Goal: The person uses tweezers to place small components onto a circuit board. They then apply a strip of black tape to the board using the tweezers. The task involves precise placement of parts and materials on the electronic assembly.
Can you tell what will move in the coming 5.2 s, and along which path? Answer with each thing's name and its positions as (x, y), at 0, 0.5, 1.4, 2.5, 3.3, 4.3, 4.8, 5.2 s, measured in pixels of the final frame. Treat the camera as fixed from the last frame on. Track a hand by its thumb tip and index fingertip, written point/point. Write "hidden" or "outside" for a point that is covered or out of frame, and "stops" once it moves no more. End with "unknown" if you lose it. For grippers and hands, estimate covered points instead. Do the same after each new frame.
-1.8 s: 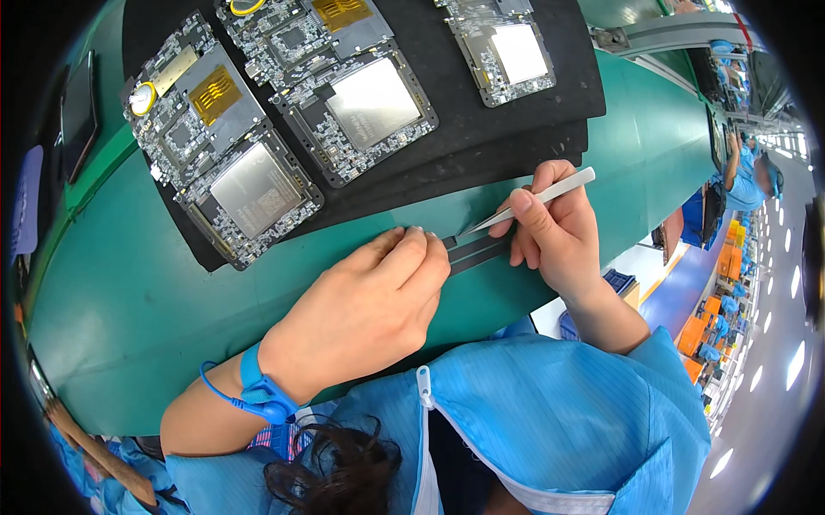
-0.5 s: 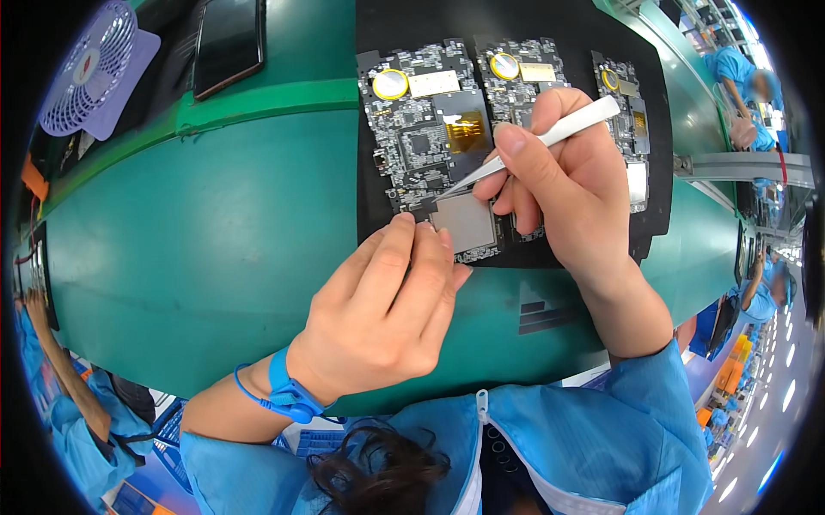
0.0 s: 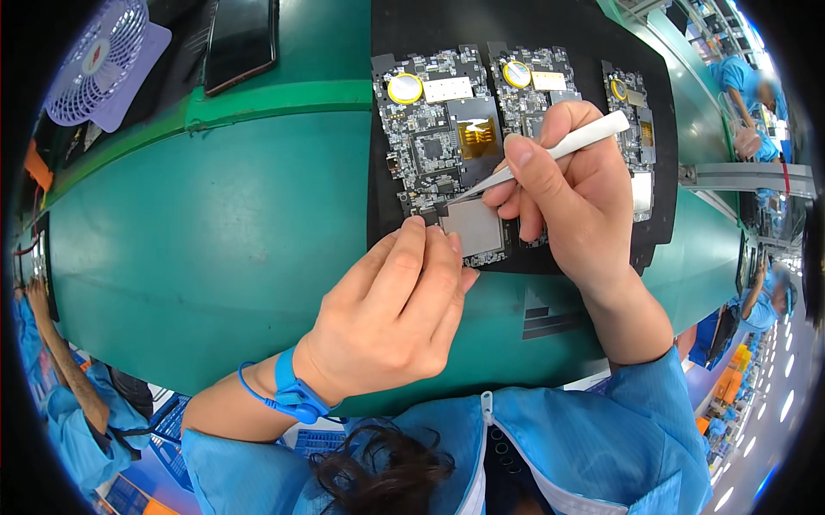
metal tweezers: (541, 157) (544, 161) (546, 208) (678, 191) hidden (625, 302) (595, 303) (590, 303)
black foam mat with three circuit boards: (528, 131) (528, 131) (528, 131) (540, 112) (666, 266) (694, 270) stops
left hand: (447, 268)/(450, 242) (446, 270)/(450, 244) (431, 283)/(454, 236) (343, 184)/(326, 159) (665, 304)/(656, 280) (495, 366)/(523, 337) (495, 342)/(519, 320) (498, 346)/(519, 322)
right hand: (514, 144)/(535, 135) (513, 149)/(536, 144) (490, 210)/(523, 196) (645, 193)/(655, 187) (688, 311)/(693, 310) (616, 309)/(612, 299) (593, 298)/(582, 290) (590, 297)/(580, 285)

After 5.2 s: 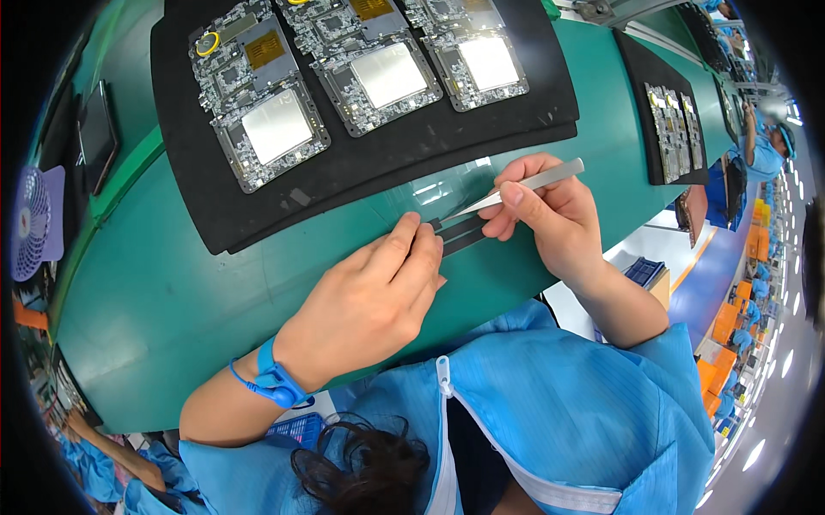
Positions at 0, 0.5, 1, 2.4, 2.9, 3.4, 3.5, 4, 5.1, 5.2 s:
metal tweezers: (516, 192) (567, 91) (535, 40) (542, 85) (556, 120) (512, 208) (509, 204) (507, 193) (508, 202) (517, 192)
small black tape piece: (434, 224) (487, 103) (458, 51) (453, 52) (462, 48) stops
left hand: (425, 282)/(432, 247) (431, 256)/(445, 217) (445, 133)/(459, 86) (447, 137)/(460, 86) (420, 270)/(429, 237) (405, 286)/(403, 265) (410, 286)/(400, 269) (408, 288)/(401, 270) (407, 285)/(406, 268) (404, 287)/(408, 267)
right hand: (509, 186)/(496, 175) (585, 78)/(564, 66) (541, 25)/(527, 23) (507, 88)/(519, 69) (568, 121)/(555, 107) (505, 208)/(498, 199) (505, 205)/(497, 196) (502, 191)/(493, 186) (515, 197)/(503, 183) (531, 181)/(518, 168)

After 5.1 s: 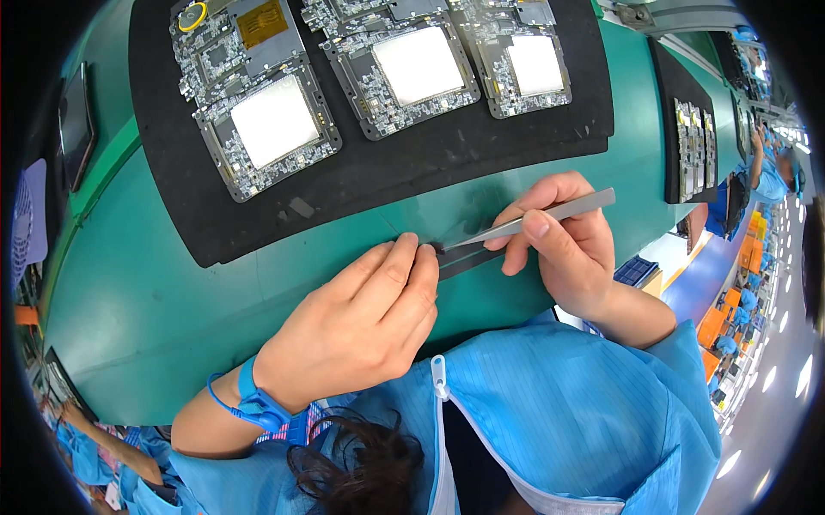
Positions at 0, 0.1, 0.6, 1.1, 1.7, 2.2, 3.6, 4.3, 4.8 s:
metal tweezers: (532, 220) (546, 213) (505, 2) (495, 7) (534, 33) (508, 44) (523, 224) (423, 9) (361, 37)
small black tape piece: (437, 247) (447, 245) (381, 56) (381, 65) (383, 65) (384, 64) (378, 46) hidden hidden
small black tape piece: hidden hidden hidden hidden hidden hidden (430, 248) (291, 85) (264, 115)
left hand: (414, 295)/(415, 279) (411, 298)/(417, 280) (368, 167)/(387, 104) (370, 159)/(387, 108) (412, 178)/(418, 99) (408, 179)/(406, 105) (401, 303)/(423, 269) (265, 197)/(259, 155) (275, 189)/(268, 154)
right hand: (542, 217)/(528, 198) (563, 204)/(549, 186) outside outside (522, 25)/(509, 1) (480, 48)/(476, 29) (520, 226)/(511, 213) outside (361, 28)/(353, 18)

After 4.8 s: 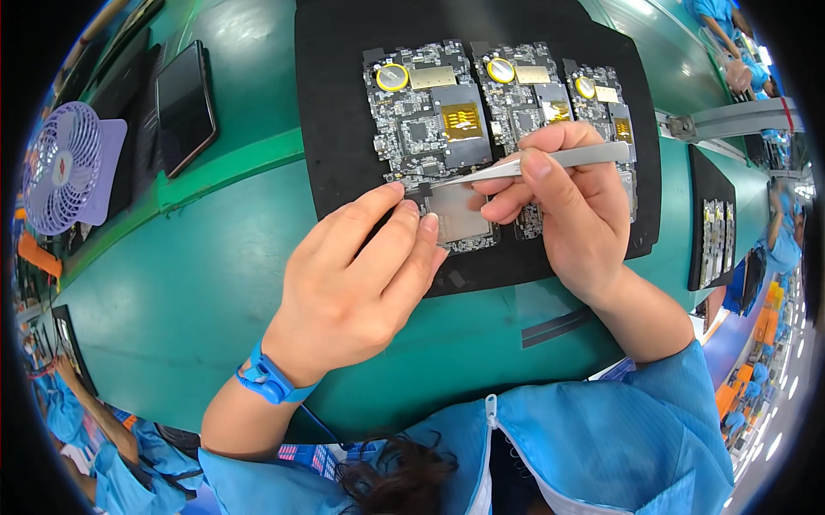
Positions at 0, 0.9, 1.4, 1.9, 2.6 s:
metal tweezers: (531, 164) (545, 169) (528, 203) (546, 189) (578, 213)
left hand: (411, 252)/(427, 225) (427, 260)/(445, 214) (421, 261)/(447, 214) (417, 257)/(434, 217) (422, 258)/(434, 224)
right hand: (537, 160)/(523, 142) (549, 170)/(537, 150) (503, 207)/(501, 191) (538, 193)/(534, 172) (572, 212)/(580, 180)

